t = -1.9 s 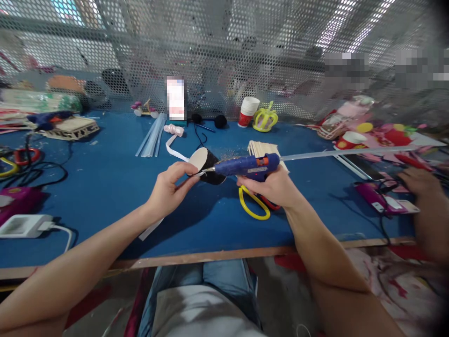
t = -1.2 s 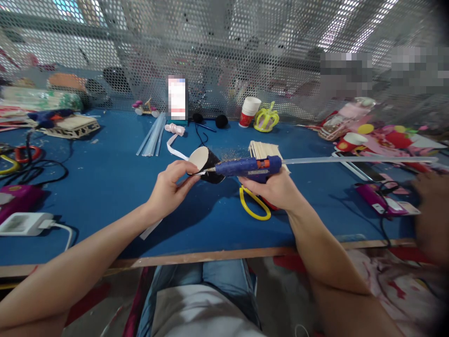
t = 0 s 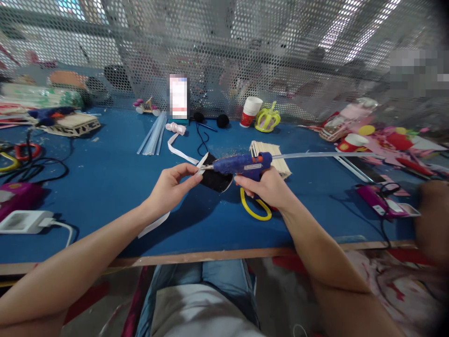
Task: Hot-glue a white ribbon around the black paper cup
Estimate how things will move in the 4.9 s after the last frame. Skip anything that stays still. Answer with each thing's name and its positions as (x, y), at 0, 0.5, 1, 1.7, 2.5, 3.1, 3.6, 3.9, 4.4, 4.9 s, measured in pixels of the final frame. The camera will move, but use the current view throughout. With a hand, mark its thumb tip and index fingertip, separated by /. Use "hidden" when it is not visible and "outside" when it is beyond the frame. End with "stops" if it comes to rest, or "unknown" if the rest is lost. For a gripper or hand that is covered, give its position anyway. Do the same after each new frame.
blue hot glue gun: (243, 165) (245, 160) (244, 162) (241, 164) (247, 160) (245, 153) (240, 157) (241, 156) (244, 154) (257, 172)
black paper cup: (216, 176) (217, 174) (217, 174) (215, 176) (217, 174) (209, 177) (217, 184) (218, 180) (206, 178) (196, 173)
white ribbon: (159, 222) (159, 222) (160, 221) (160, 221) (162, 219) (150, 223) (199, 192) (179, 209) (176, 213) (172, 207)
left hand: (204, 176)/(201, 176) (202, 177)/(200, 176) (202, 177)/(200, 175) (202, 178)/(201, 176) (202, 177)/(201, 176) (200, 185)/(206, 187) (208, 190)/(207, 177) (203, 185)/(205, 170) (202, 195)/(207, 165) (189, 187)/(200, 161)
right hand: (236, 178)/(242, 185) (239, 173)/(245, 184) (239, 175)/(246, 186) (236, 178)/(243, 188) (239, 174)/(243, 185) (235, 167)/(235, 170) (225, 175)/(232, 178) (227, 174)/(232, 176) (232, 170)/(231, 171) (245, 187)/(244, 182)

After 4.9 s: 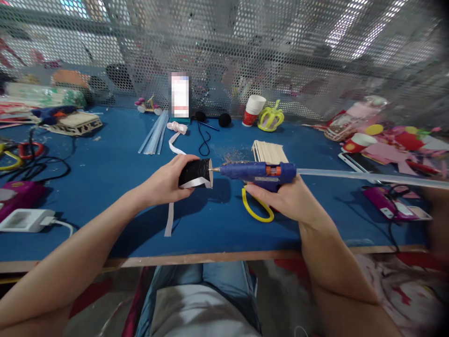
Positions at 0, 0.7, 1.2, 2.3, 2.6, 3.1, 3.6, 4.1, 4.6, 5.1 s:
blue hot glue gun: (260, 172) (254, 177) (256, 175) (260, 173) (260, 172) (259, 175) (260, 177) (269, 170) (270, 144) (269, 150)
left hand: (190, 188)/(200, 161) (188, 188)/(199, 161) (190, 190)/(202, 164) (190, 191)/(204, 165) (190, 191)/(204, 165) (193, 191)/(203, 164) (196, 193)/(204, 165) (198, 190)/(201, 161) (203, 187)/(198, 159) (206, 189)/(200, 161)
right hand: (246, 188)/(246, 182) (246, 195)/(248, 189) (246, 189)/(250, 187) (248, 187)/(248, 184) (248, 185)/(249, 180) (248, 190)/(247, 182) (249, 192)/(251, 189) (255, 185)/(258, 186) (270, 149)/(275, 159) (267, 152)/(275, 151)

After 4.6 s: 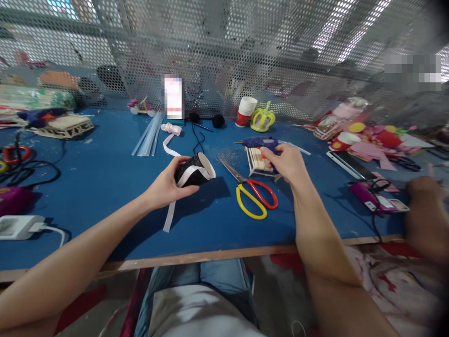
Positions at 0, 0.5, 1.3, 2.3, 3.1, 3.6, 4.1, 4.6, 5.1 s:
blue hot glue gun: (262, 144) (261, 150) (262, 154) stops
black paper cup: (195, 171) (198, 172) (205, 176) (199, 195) (197, 216) (198, 204) (197, 200) stops
white ribbon: (173, 204) (173, 207) (194, 177) (198, 186) (200, 200) (202, 187) (201, 183) (195, 181) (194, 185)
left hand: (198, 187)/(193, 160) (201, 189)/(194, 162) (195, 181)/(196, 168) (190, 176)/(187, 179) (195, 189)/(198, 186) (197, 179)/(212, 176) (199, 178)/(208, 172) (201, 183)/(204, 168) (206, 197)/(206, 172)
right hand: (261, 148)/(267, 158) (259, 152)/(267, 151) (212, 179)/(214, 181) (210, 197)/(211, 196) (213, 216)/(216, 211) (216, 207)/(209, 196) (209, 195)/(211, 196) (209, 187)/(211, 193) (207, 187)/(208, 193)

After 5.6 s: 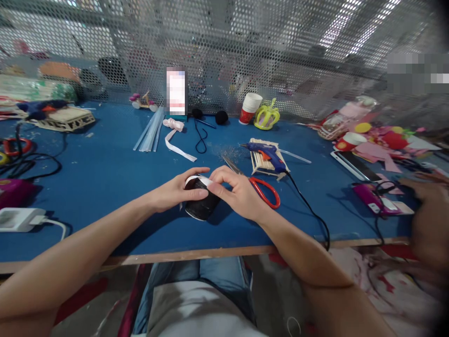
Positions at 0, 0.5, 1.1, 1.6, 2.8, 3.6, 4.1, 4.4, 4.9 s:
black paper cup: (201, 198) (200, 196) (203, 194) (201, 193) (206, 168) (199, 168) (199, 170) (199, 170) (203, 172)
white ribbon: (199, 179) (200, 173) (203, 172) (204, 175) (209, 179) (205, 181) (202, 184) (184, 201) (210, 182)
left hand: (206, 191)/(210, 170) (200, 182)/(211, 172) (202, 183)/(214, 173) (205, 191)/(209, 167) (203, 184)/(204, 183) (207, 186)/(199, 156) (208, 187)/(197, 160) (208, 184)/(199, 162) (202, 180)/(196, 162)
right hand: (210, 184)/(214, 191) (216, 182)/(218, 189) (221, 177)/(220, 186) (213, 185)/(214, 188) (214, 179)/(214, 181) (213, 181)/(214, 182) (209, 179)/(212, 184) (209, 180)/(210, 179) (268, 148)/(274, 155)

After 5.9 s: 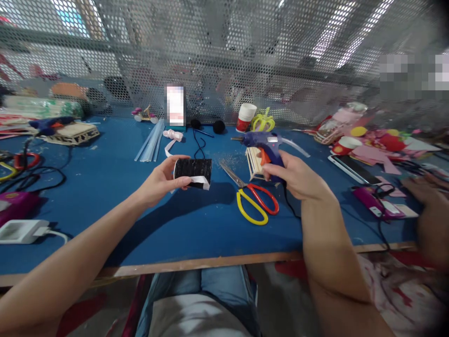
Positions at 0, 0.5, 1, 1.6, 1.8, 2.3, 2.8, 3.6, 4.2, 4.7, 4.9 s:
blue hot glue gun: (262, 143) (247, 157) (249, 166) (248, 173) (248, 173) (251, 169) (251, 166) (251, 173) (252, 171) (254, 165) (253, 164)
right hand: (262, 165)/(265, 166) (251, 182)/(242, 176) (241, 182)/(239, 182) (239, 186)/(241, 186) (239, 185)/(242, 185) (240, 181)/(239, 179) (241, 178)/(241, 177) (239, 185)/(240, 183) (241, 183)/(241, 181) (242, 178)/(249, 188) (242, 176)/(246, 184)

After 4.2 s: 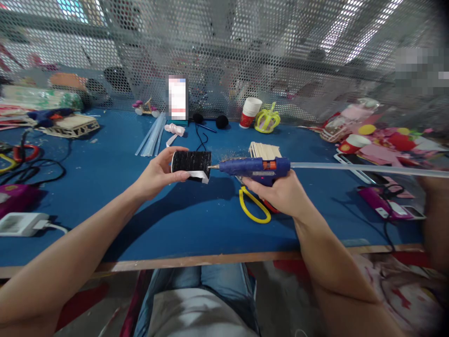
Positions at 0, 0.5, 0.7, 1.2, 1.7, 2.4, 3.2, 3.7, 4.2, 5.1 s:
blue hot glue gun: (257, 168) (259, 162) (258, 161) (257, 162) (260, 153) (250, 159) (265, 150) (266, 153) stops
black paper cup: (192, 165) (193, 167) (194, 168) (193, 166) (193, 167) (197, 175) (195, 167) (198, 170) (200, 173) (211, 189)
white ribbon: (198, 174) (199, 179) (199, 180) (199, 179) (201, 182) (205, 190) (196, 175) (198, 175) (197, 180) (200, 180)
left hand: (189, 175)/(188, 152) (190, 179)/(190, 153) (190, 181)/(190, 154) (190, 180)/(189, 152) (192, 183)/(187, 156) (196, 189)/(191, 163) (196, 179)/(187, 161) (196, 179)/(191, 162) (198, 180)/(196, 168) (191, 179)/(189, 180)
right hand: (244, 181)/(245, 179) (246, 175)/(252, 186) (245, 174)/(249, 182) (244, 175)/(250, 183) (248, 167)/(249, 173) (242, 171)/(244, 177) (266, 154)/(274, 161) (266, 155)/(274, 156) (214, 179)/(214, 177) (224, 188)/(226, 188)

